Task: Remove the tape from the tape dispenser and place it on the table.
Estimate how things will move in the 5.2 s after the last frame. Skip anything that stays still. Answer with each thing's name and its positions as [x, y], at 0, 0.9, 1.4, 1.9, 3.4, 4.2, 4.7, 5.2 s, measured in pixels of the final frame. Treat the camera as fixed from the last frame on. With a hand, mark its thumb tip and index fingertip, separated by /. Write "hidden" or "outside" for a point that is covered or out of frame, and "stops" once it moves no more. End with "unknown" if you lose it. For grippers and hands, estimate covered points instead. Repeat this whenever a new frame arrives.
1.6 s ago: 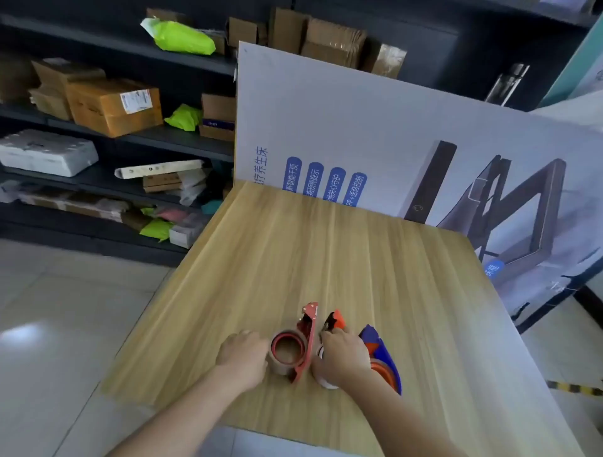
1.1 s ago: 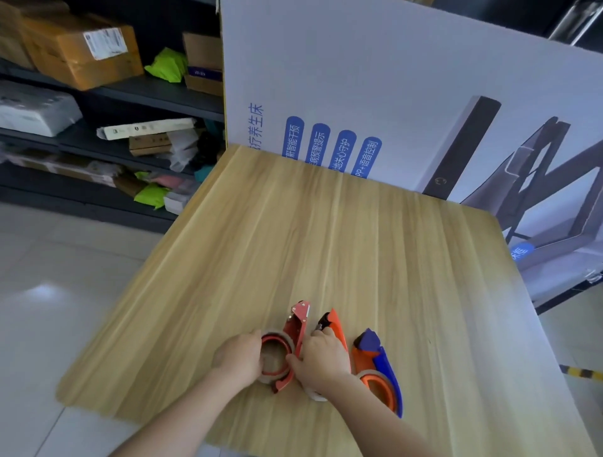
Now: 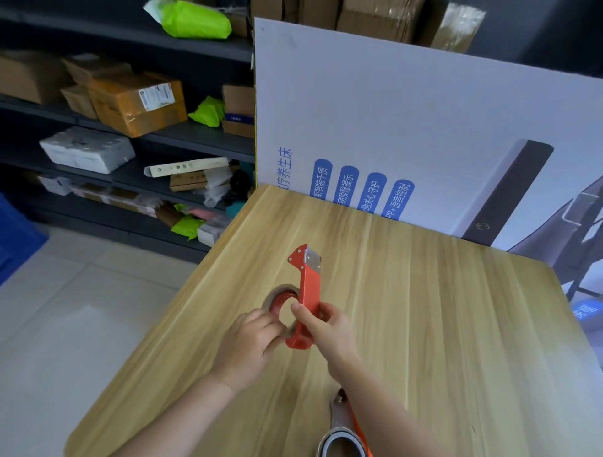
red tape dispenser: [304, 297] [298, 275] [282, 305] [248, 446] [263, 397] stops
orange and gray tape dispenser: [345, 429] [345, 429] [345, 429] [345, 429] [385, 339] [371, 282] [364, 277] [386, 279]
tan tape roll with pale core: [279, 303] [276, 249] [281, 252] stops
white tape roll: [341, 446] [341, 446] [341, 446] [341, 446] [369, 359] [367, 301] [361, 296] [371, 286]
left hand: [286, 335]/[284, 338] [277, 261]/[283, 247] [268, 300]/[274, 303] [227, 430]/[235, 432] [369, 339]/[371, 329] [371, 295]/[365, 287] [362, 292]/[356, 290] [376, 288]/[381, 275]
right hand: [292, 306]/[299, 315] [294, 270]/[307, 283] [284, 301]/[285, 310] [254, 451]/outside [383, 334]/[380, 355] [382, 305]/[369, 296] [370, 291]/[360, 287] [398, 253]/[367, 281]

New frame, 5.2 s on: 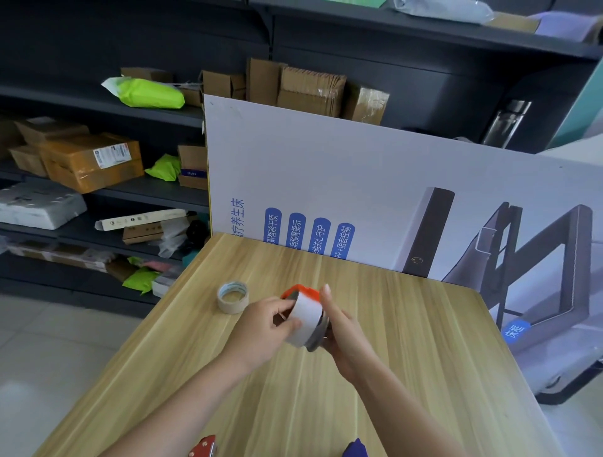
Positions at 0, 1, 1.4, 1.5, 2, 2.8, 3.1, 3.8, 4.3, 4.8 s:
orange and gray tape dispenser: [311, 311] [310, 306] [310, 323] [312, 326] [316, 331] [292, 435] outside outside stops
blue and orange tape dispenser: [354, 449] [354, 449] [354, 449] [354, 449] [354, 449] [354, 449] [354, 449] [354, 449] outside [405, 385]
white tape roll: [301, 319] [283, 305] [273, 307] [276, 310] [295, 304] stops
tan tape roll with red core: outside outside outside outside outside outside outside outside outside [404, 408]
left hand: [302, 320]/[307, 308] [271, 317]/[273, 313] [269, 316]/[275, 314] [273, 317]/[282, 316] [296, 315]/[299, 318] [270, 430]/[279, 424] outside outside outside [419, 436]/[404, 424]
right hand: [317, 287]/[297, 315] [312, 314]/[319, 309] [311, 327]/[320, 322] [312, 328]/[320, 326] [318, 332]/[326, 330] outside/[302, 433] outside outside outside [412, 400]/[410, 409]

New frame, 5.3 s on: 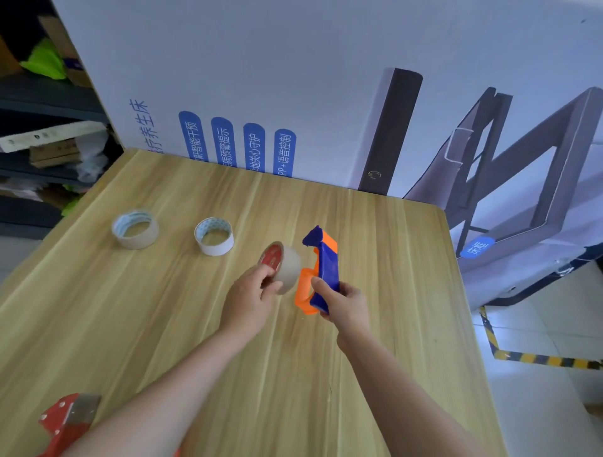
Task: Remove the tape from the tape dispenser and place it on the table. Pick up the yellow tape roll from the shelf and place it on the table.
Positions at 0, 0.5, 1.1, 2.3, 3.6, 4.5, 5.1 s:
blue and orange tape dispenser: [318, 271] [314, 278] [300, 349] outside hidden hidden hidden
tan tape roll with red core: [280, 267] [285, 250] [284, 259] [284, 259] hidden hidden hidden
left hand: [276, 282]/[274, 278] [283, 265]/[287, 267] [285, 359]/[297, 351] outside unknown
right hand: [314, 280]/[319, 287] [309, 281]/[324, 283] [299, 370]/[310, 350] outside/[261, 441] unknown

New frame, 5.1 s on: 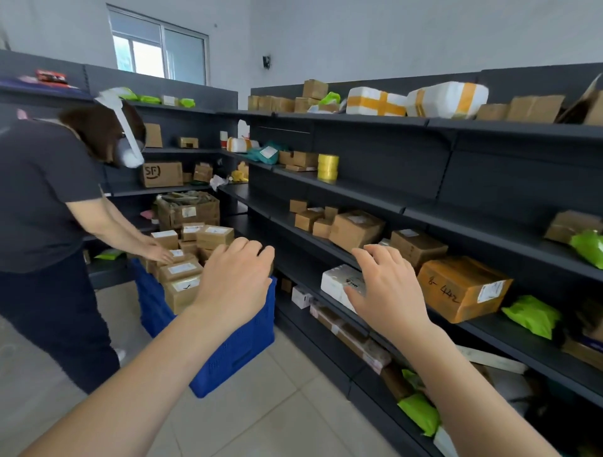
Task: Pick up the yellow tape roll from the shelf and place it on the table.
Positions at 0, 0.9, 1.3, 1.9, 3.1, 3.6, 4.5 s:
left hand: [274, 269]/[273, 248] [292, 190]/[291, 178] [294, 170]/[294, 161] [311, 158]/[309, 154] [320, 157]/[324, 155] [316, 153]/[320, 158] [323, 159]/[326, 152]
right hand: [342, 283]/[352, 245] [327, 191]/[329, 177] [321, 169]/[325, 157] [330, 158]/[335, 151] [328, 163]/[335, 161] [327, 155]/[334, 163] [334, 160]/[342, 154]

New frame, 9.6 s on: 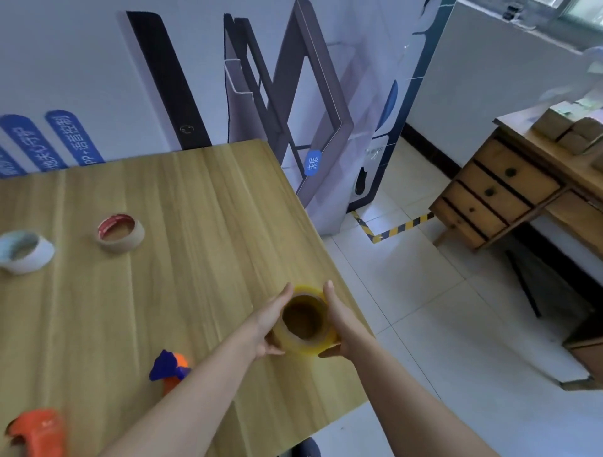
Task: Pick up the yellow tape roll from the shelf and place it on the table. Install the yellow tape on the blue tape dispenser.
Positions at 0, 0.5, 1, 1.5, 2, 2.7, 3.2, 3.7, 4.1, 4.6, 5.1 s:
yellow tape roll: [304, 318] [301, 299] [265, 292] [193, 316] outside outside outside outside outside hidden hidden
left hand: [296, 285]/[297, 302] [278, 296]/[273, 273] [226, 281]/[219, 247] [143, 286]/[156, 307] outside outside outside outside outside unknown
right hand: [326, 283]/[322, 307] [307, 291]/[307, 280] [268, 287]/[270, 279] [221, 301]/[199, 310] outside unknown

